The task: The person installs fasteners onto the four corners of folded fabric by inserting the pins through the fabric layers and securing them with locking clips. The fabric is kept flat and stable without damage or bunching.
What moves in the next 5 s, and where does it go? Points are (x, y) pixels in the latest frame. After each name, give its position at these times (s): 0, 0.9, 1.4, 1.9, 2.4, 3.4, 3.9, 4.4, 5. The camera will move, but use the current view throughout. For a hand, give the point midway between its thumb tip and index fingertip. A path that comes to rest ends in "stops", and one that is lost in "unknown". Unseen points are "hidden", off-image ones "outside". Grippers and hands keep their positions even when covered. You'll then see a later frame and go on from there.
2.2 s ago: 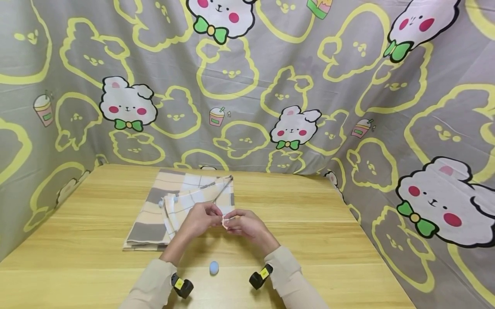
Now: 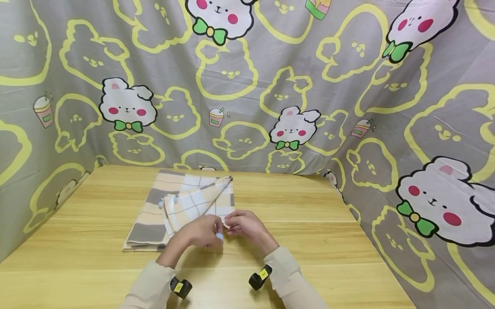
round blue fastener: (220, 236) (215, 212) (218, 212) (220, 213) (221, 214) (223, 218) stops
left hand: (220, 242) (217, 216) stops

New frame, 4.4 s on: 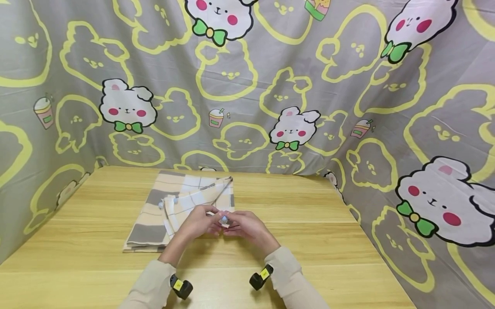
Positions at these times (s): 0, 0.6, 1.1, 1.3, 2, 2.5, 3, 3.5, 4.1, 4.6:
round blue fastener: (224, 220) (225, 220) (228, 228) (228, 243) stops
left hand: (222, 217) (220, 216) (222, 232) (223, 239) (226, 242) (177, 194) (172, 207) (197, 207) (228, 226) (177, 199)
right hand: (223, 218) (224, 219) (228, 229) (228, 231) (227, 236) (227, 235) (228, 235) (228, 230) (230, 225) (231, 232)

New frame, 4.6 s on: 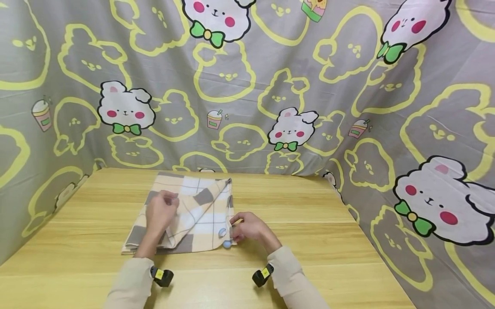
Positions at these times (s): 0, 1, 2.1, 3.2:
left hand: (175, 200) (182, 205) (227, 229) (229, 228)
right hand: (230, 233) (231, 234) (228, 230) (232, 223)

